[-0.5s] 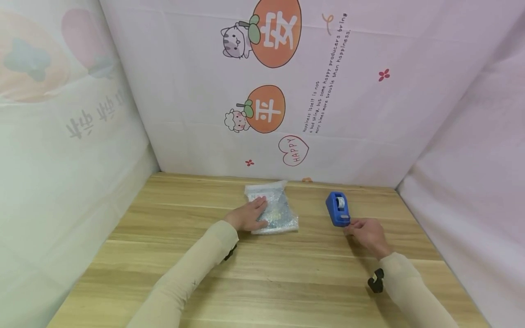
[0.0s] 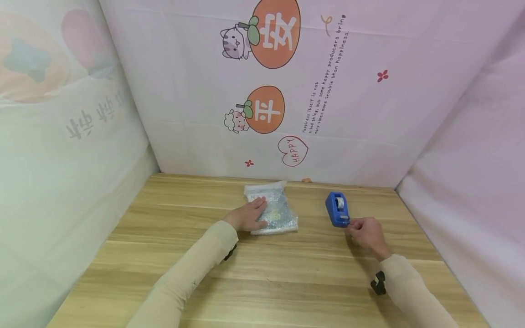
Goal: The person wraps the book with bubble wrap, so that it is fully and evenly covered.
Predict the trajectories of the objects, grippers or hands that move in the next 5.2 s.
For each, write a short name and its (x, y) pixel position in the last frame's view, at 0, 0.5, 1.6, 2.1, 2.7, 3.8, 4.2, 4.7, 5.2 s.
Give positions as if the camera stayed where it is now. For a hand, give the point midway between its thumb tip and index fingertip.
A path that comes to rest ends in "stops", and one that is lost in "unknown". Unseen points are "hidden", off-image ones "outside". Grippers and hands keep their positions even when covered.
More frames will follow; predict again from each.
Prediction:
strip of clear tape: (347, 224) (350, 229) (296, 216) (277, 208) (271, 207) (269, 209) hidden hidden hidden
right hand: (354, 233) (355, 234) (304, 215) (282, 207) (275, 207) (274, 207) (278, 210) (280, 211) (279, 219)

